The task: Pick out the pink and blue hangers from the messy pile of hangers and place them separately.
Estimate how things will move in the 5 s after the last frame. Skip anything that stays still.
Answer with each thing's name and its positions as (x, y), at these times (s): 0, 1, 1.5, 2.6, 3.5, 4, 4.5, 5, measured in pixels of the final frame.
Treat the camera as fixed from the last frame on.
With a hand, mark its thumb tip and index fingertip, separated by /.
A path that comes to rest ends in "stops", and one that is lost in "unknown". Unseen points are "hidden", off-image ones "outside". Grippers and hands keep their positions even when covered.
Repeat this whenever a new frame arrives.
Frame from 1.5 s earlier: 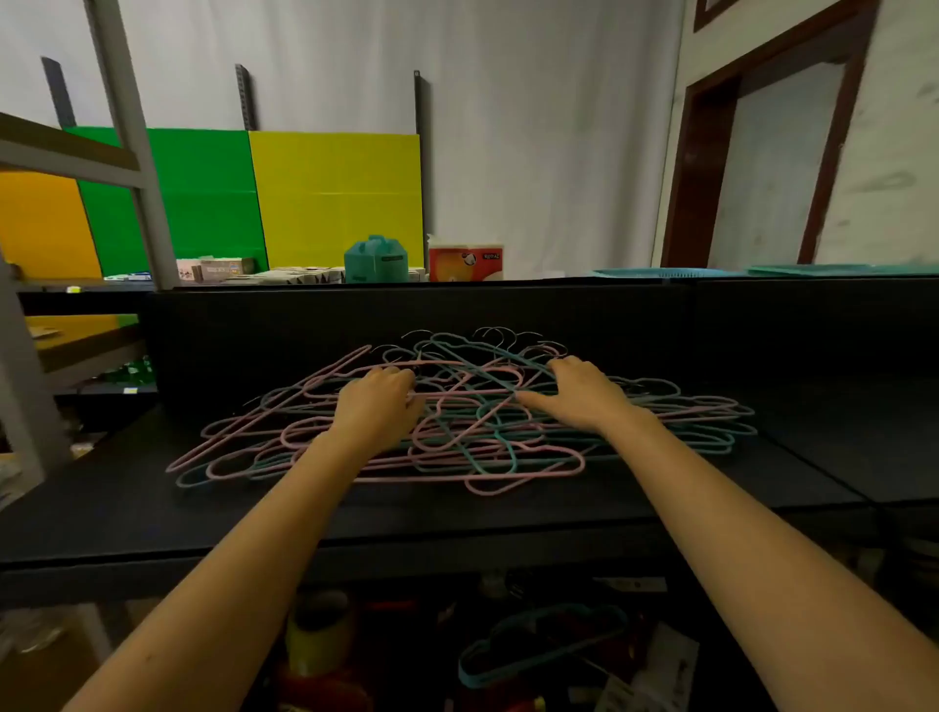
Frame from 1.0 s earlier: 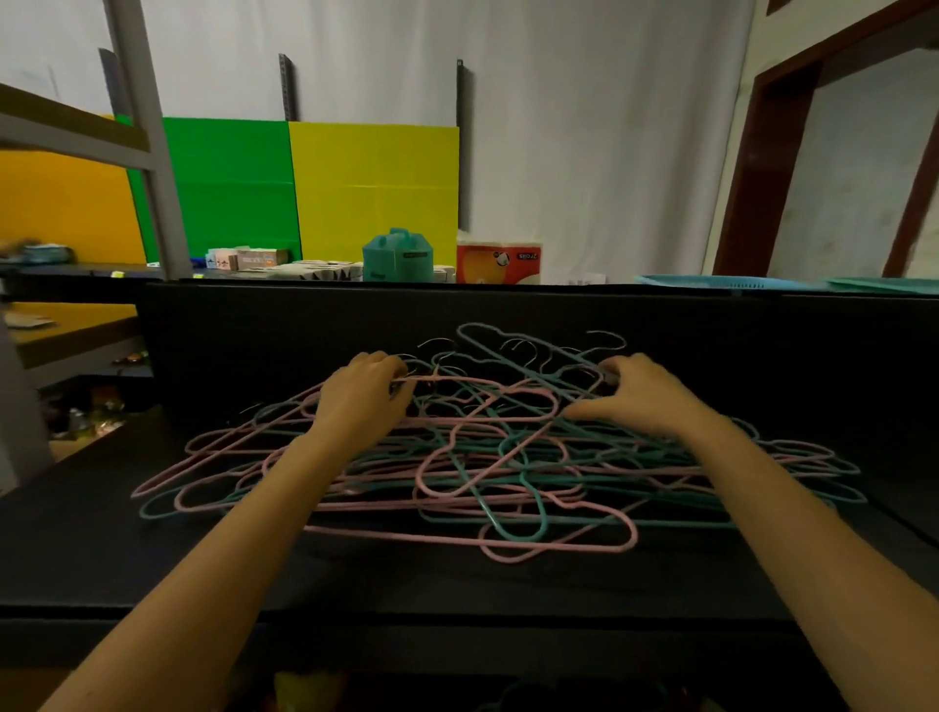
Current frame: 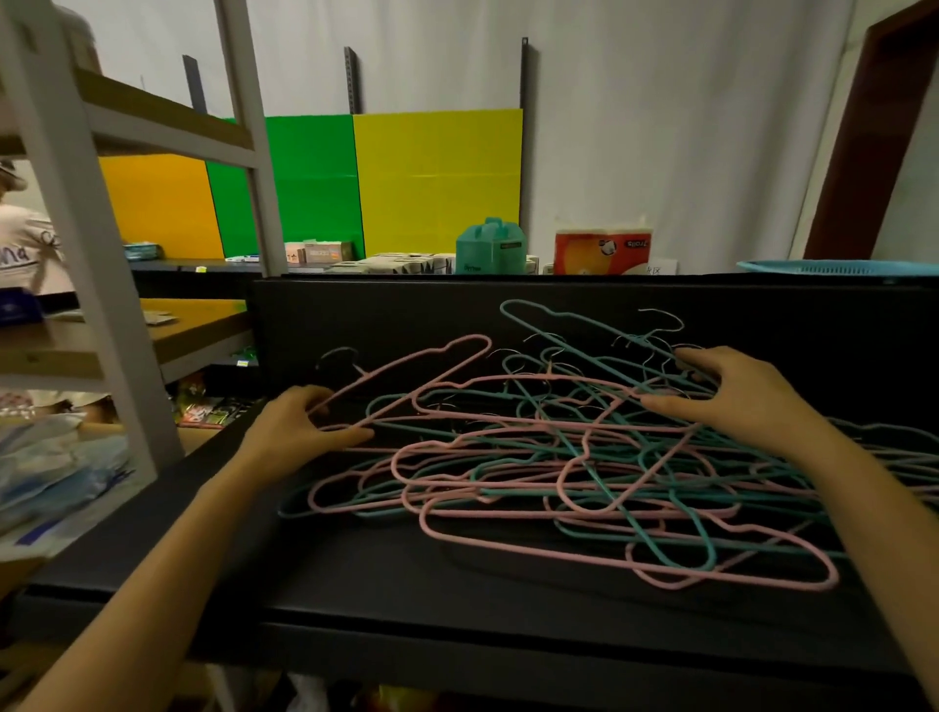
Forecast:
pink hanger: (393, 385) outside outside outside outside stops
blue hanger: (616, 348) outside outside outside outside stops
left hand: (369, 432)/(334, 391) (918, 460)/(859, 369) outside outside outside outside outside (827, 596)/(764, 567)
right hand: (637, 400)/(669, 342) outside unknown

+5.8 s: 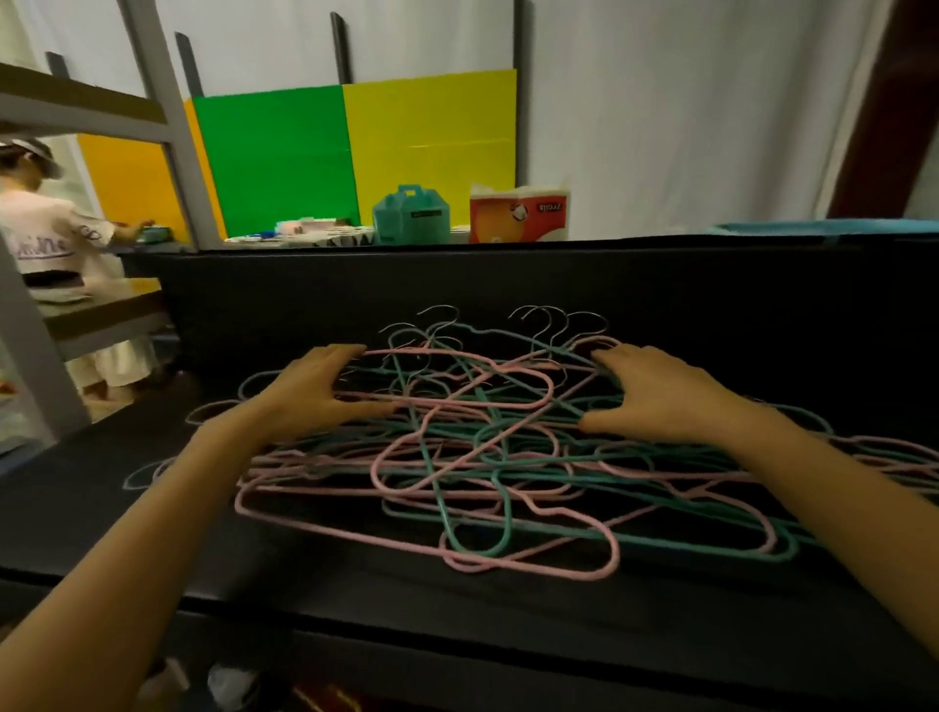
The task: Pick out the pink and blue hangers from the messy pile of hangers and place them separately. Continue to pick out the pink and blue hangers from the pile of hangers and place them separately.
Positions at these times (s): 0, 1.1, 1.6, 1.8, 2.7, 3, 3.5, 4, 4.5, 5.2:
pink hanger: (440, 377) (444, 337) (759, 399) outside outside outside outside outside stops
blue hanger: (543, 367) (610, 356) outside outside hidden hidden hidden outside outside outside
left hand: (393, 403)/(369, 343) (376, 371)/(385, 313) (695, 445)/(655, 339) outside/(843, 382) outside outside outside outside outside outside
right hand: (563, 417)/(582, 341) (662, 402)/(695, 330) outside outside unknown

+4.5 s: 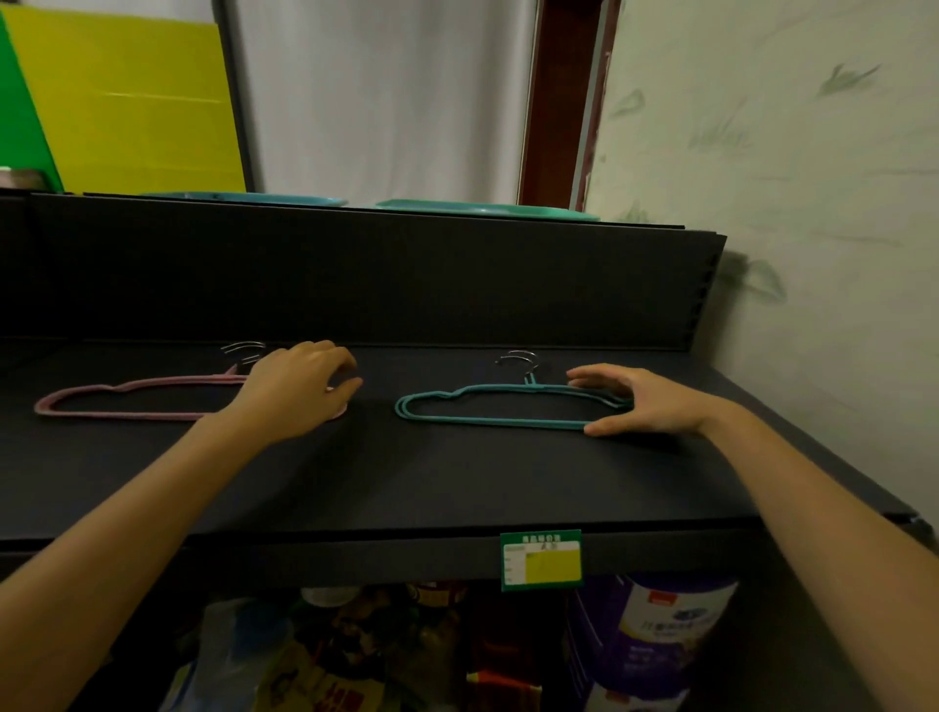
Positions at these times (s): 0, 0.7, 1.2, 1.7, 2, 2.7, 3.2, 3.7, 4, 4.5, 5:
blue hanger: (521, 405) (540, 408) stops
left hand: (365, 373)/(361, 348) (132, 416)/(130, 396) outside outside outside outside outside outside outside outside outside
right hand: (582, 432)/(562, 376) (309, 403)/(296, 367) outside outside outside outside outside outside outside outside outside

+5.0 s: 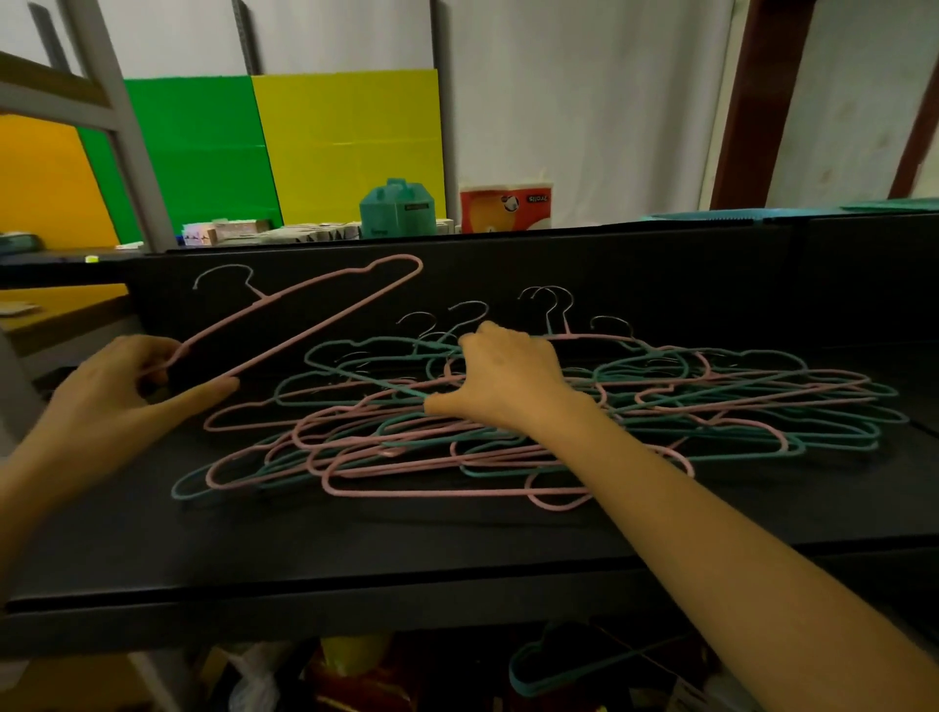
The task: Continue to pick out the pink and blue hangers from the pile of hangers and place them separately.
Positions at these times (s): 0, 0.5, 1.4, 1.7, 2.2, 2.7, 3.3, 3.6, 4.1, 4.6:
pink hanger: (286, 323) (467, 300) outside outside outside outside outside stops
blue hanger: (418, 367) (594, 335) outside outside outside outside outside outside outside outside
left hand: (236, 388)/(192, 345) (415, 350)/(381, 304) outside outside outside outside outside outside outside outside
right hand: (421, 396)/(465, 360) (657, 371)/(666, 287) outside outside outside outside outside outside outside outside

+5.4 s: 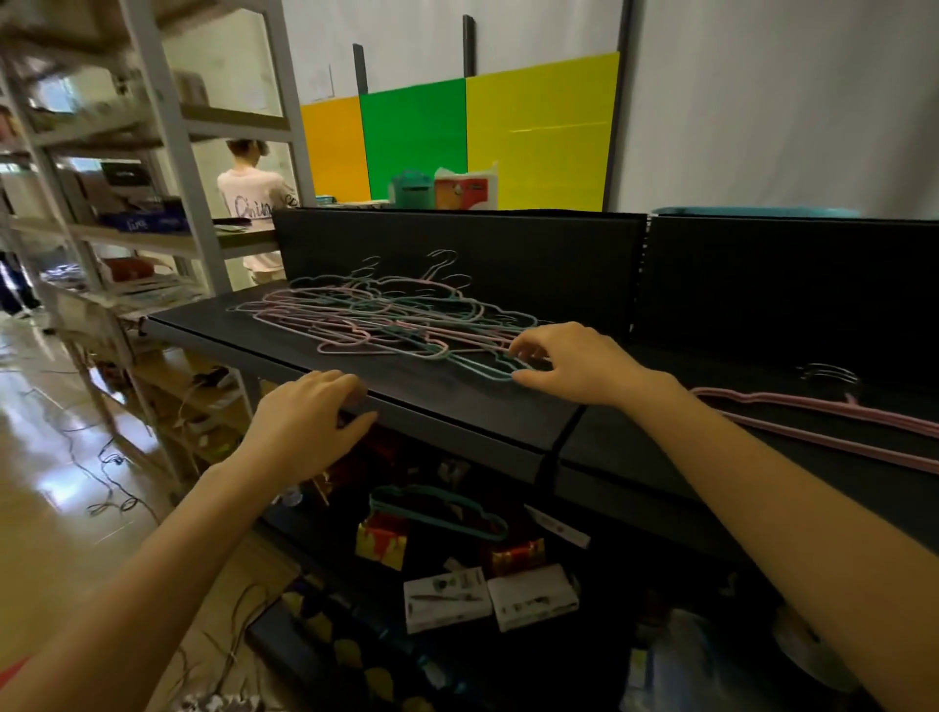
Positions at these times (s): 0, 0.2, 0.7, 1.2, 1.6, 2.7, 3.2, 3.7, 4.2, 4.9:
pink hanger: hidden hidden (307, 288) (307, 288) (306, 285) (347, 276) (505, 332) (714, 398) (859, 411) (869, 430)
blue hanger: hidden hidden (442, 309) (437, 290) (402, 281) (422, 305) (628, 401) outside outside outside
left hand: (381, 403)/(373, 379) (350, 381)/(345, 359) (326, 328)/(326, 311) (317, 304)/(319, 289) (299, 302)/(310, 282) (323, 287)/(365, 264) (455, 336)/(498, 300) (661, 409)/(658, 354) (813, 418)/(777, 370) (841, 411)/(797, 374)
right hand: (508, 370)/(505, 344) (473, 343)/(480, 312) (449, 328)/(479, 302) (436, 299)/(501, 279) (392, 295)/(476, 277) (407, 333)/(511, 312) (599, 480)/(853, 466) outside outside outside

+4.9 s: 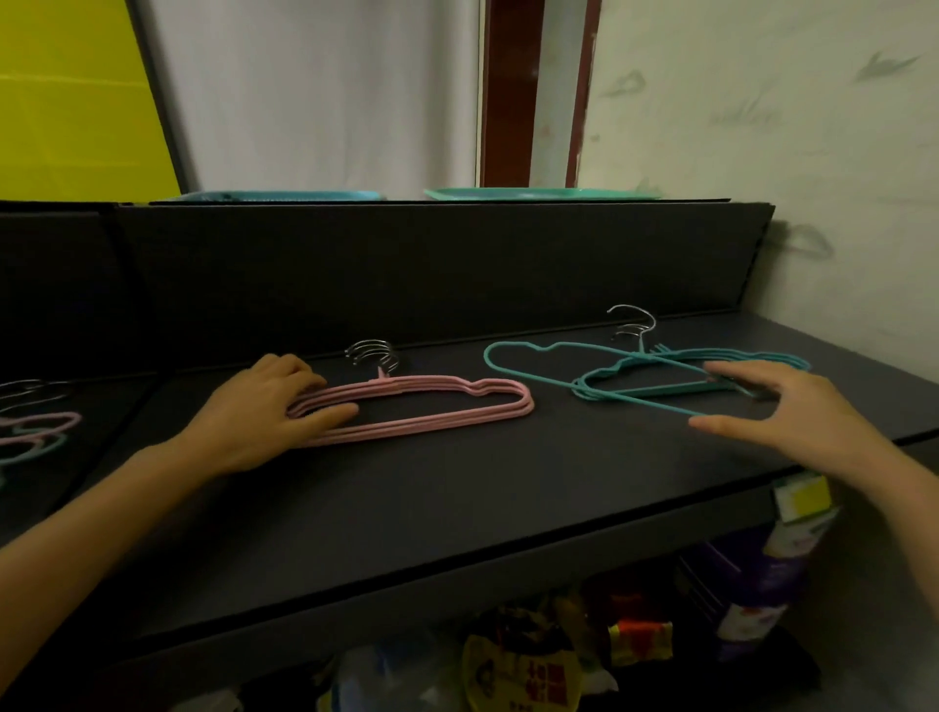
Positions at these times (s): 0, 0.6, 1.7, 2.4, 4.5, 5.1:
pink hanger: (396, 405) (373, 409) (373, 409) (373, 409) hidden hidden
blue hanger: (628, 377) (717, 359) (703, 363) hidden hidden hidden
left hand: (359, 405)/(332, 370) (576, 357)/(552, 334) (358, 438)/(327, 410) outside unknown
right hand: (706, 433)/(686, 359) (771, 383)/(737, 335) (491, 382)/(454, 349) outside unknown

